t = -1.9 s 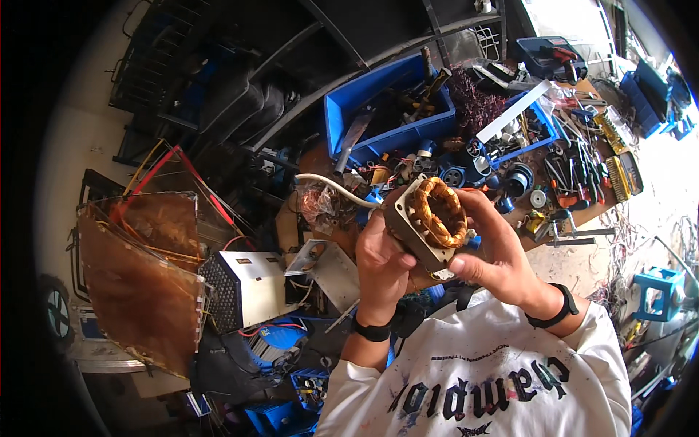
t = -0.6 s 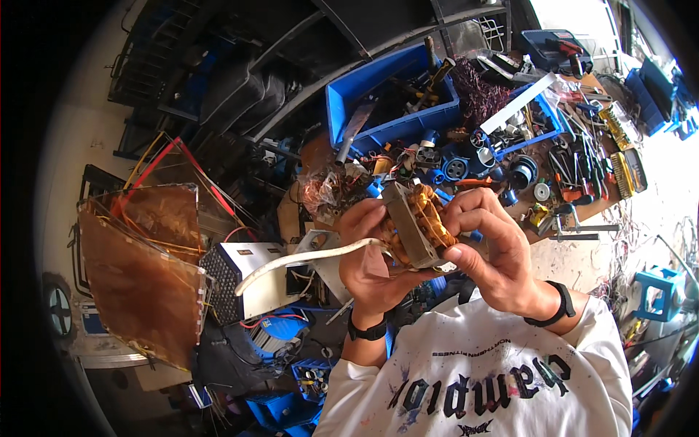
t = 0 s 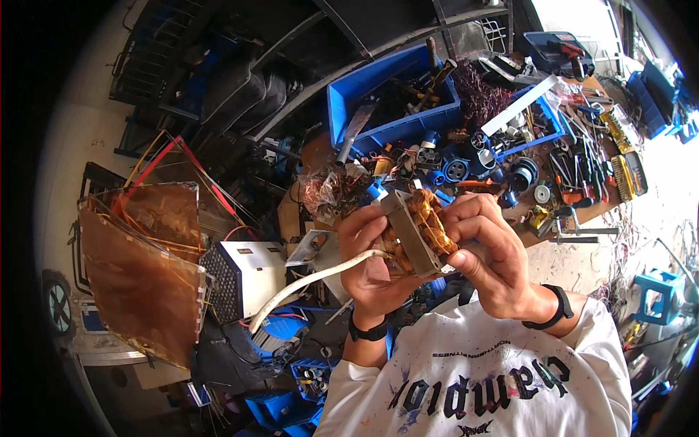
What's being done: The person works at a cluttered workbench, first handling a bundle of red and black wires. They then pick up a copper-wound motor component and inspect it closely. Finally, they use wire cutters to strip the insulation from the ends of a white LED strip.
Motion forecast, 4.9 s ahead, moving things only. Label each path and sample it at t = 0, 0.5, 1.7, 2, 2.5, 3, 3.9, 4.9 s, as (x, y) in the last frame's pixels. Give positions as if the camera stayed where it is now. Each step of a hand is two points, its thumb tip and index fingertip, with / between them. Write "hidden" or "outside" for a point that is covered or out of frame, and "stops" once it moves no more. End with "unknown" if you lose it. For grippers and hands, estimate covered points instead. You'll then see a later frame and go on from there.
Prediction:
copper-wound motor stator with white cable: (415, 233) (414, 241) (405, 243) (406, 242) (399, 235) (398, 222) (409, 226) (408, 228)
left hand: (442, 278)/(378, 217) (439, 275)/(380, 222) (380, 288)/(389, 207) (380, 285)/(388, 206) (344, 270)/(382, 212) (340, 245)/(391, 201) (350, 238)/(401, 206) (416, 259)/(380, 203)
right hand: (444, 262)/(450, 242) (439, 275)/(448, 251) (454, 254)/(458, 231) (455, 251)/(462, 229) (449, 254)/(458, 230) (441, 244)/(446, 218) (441, 238)/(433, 222) (450, 247)/(442, 190)

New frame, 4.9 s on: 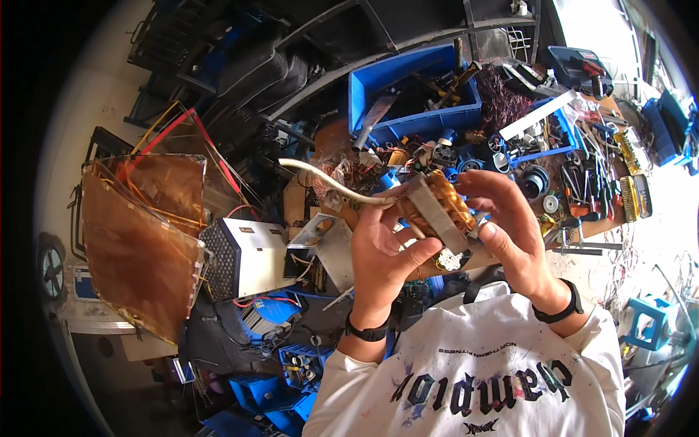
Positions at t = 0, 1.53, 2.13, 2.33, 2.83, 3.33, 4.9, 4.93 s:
copper-wound motor stator with white cable: (436, 211) (464, 228) (470, 234) (472, 233) (481, 229) (481, 231) (462, 217) (462, 217)
left hand: (442, 242)/(408, 184) (447, 192)/(441, 179) (456, 193)/(451, 185) (457, 190)/(453, 180) (454, 233)/(444, 203) (479, 279)/(468, 207) (459, 256)/(456, 227) (458, 255)/(456, 228)
right hand: (477, 232)/(472, 178) (500, 209)/(463, 184) (509, 203)/(462, 196) (510, 201)/(462, 198) (518, 196)/(472, 193) (510, 197)/(466, 197) (495, 206)/(459, 196) (494, 207)/(460, 195)

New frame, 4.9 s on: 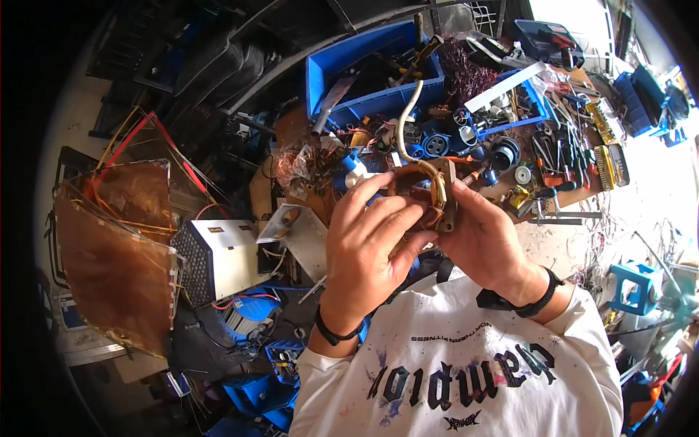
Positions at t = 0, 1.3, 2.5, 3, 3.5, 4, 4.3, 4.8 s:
copper-wound motor stator with white cable: (426, 193) (428, 198) (432, 203) (434, 204) (435, 206) (428, 205) (423, 215) (422, 216)
left hand: (426, 236)/(419, 206) (416, 235)/(408, 214) (420, 245)/(416, 221) (422, 247)/(419, 223) (422, 246)/(418, 225) (445, 267)/(389, 179) (445, 264)/(404, 183) (443, 267)/(400, 183)
right hand: (461, 180)/(422, 170) (443, 212)/(435, 159) (443, 233)/(433, 151) (444, 238)/(439, 155) (447, 237)/(442, 156) (427, 248)/(443, 169) (430, 250)/(441, 186) (438, 247)/(440, 187)

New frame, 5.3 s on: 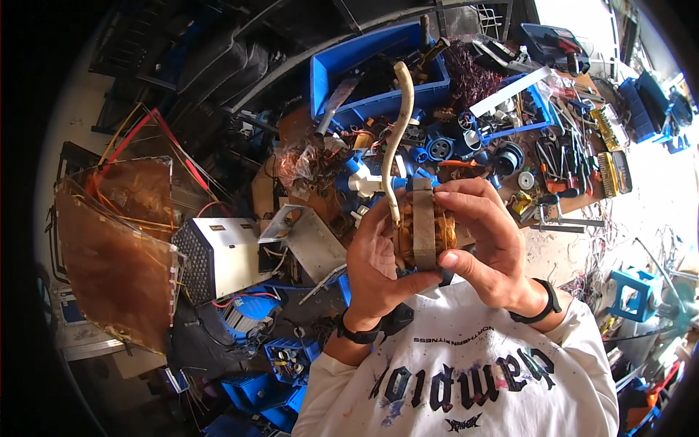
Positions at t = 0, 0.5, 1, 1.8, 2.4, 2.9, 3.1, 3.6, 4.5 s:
copper-wound motor stator with white cable: (424, 227) (400, 216) (397, 220) (404, 220) (390, 213) (460, 215) (480, 213) (478, 209) (476, 203)
left hand: (441, 277)/(399, 190) (364, 242)/(394, 191) (359, 242)/(398, 193) (377, 237)/(408, 201) (395, 232)/(390, 201) (461, 235)/(456, 201) (476, 232)/(480, 201) (473, 213)/(476, 197) (459, 141)/(448, 120)
right hand: (437, 264)/(442, 195) (438, 253)/(438, 195) (440, 253)/(441, 225) (433, 250)/(432, 228) (435, 245)/(431, 219) (519, 259)/(519, 251) (530, 268)/(530, 262) (556, 278)/(555, 275) (567, 296)/(566, 297)

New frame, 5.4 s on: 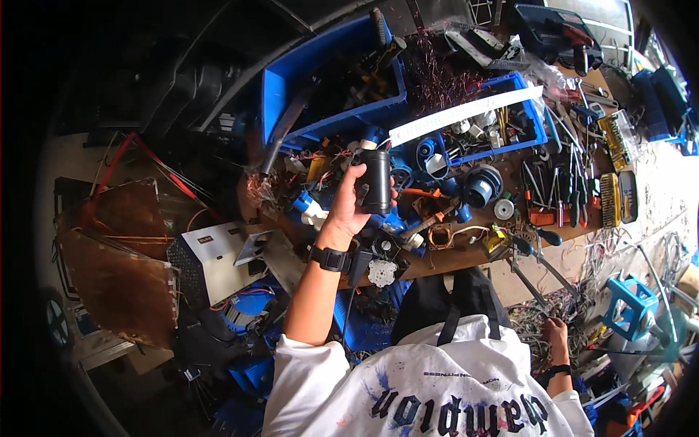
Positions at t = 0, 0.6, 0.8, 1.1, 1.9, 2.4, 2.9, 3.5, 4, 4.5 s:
long white LED strip: (467, 111) (495, 142) (513, 150) (524, 155) (423, 74) (257, 92) (321, 109) (336, 193) (351, 189) (350, 190)
black cylindrical component with wires: (374, 181) (372, 231) (387, 239) (400, 242) (390, 256) (300, 316) (273, 330) (294, 302) (300, 298) (302, 305)
left hand: (362, 164)/(388, 169) (350, 204)/(394, 196) (360, 214)/(407, 196) (373, 212)/(421, 201) (404, 266)/(391, 217) (291, 278)/(304, 255) (265, 280)/(297, 272) (288, 263)/(305, 253) (292, 261)/(305, 253) (299, 268)/(312, 258)
right hand: (549, 319)/(547, 317) (632, 285)/(631, 275) (603, 237)/(591, 223) (509, 143)/(494, 163) (441, 63)/(426, 41) (197, 48)/(213, 37) (287, 109)/(301, 97) (452, 217)/(442, 216) (457, 248)/(459, 246) (436, 204)/(434, 211)

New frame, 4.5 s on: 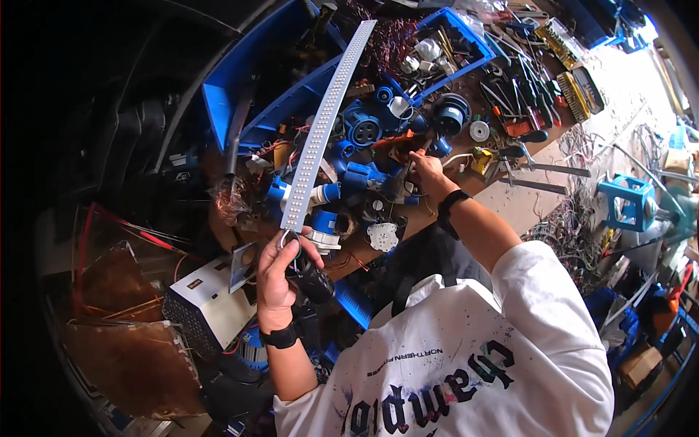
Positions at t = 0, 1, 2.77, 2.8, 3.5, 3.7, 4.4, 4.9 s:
long white LED strip: (325, 118) (327, 122) (357, 150) (359, 151) (374, 157) (375, 157) (381, 158) (383, 157)
black cylindrical component with wires: (311, 280) (324, 273) (363, 237) (364, 236) (381, 234) stops
orange-handled wire stripper: (398, 139) (445, 136) (401, 231) (401, 231) (408, 236) stops
left hand: (294, 240)/(305, 227) (307, 230)/(322, 220) (350, 220)/(365, 219) (354, 220)/(366, 219) (380, 217)/(385, 217) (381, 217)/(385, 217) (385, 219)/(386, 211) (388, 218)/(384, 208)
right hand: (410, 150)/(410, 158) (464, 123)/(462, 111) (413, 253)/(395, 227) (414, 255)/(397, 228) (414, 254)/(404, 233) (413, 254)/(407, 233) (408, 251)/(406, 235) (410, 250)/(408, 236)

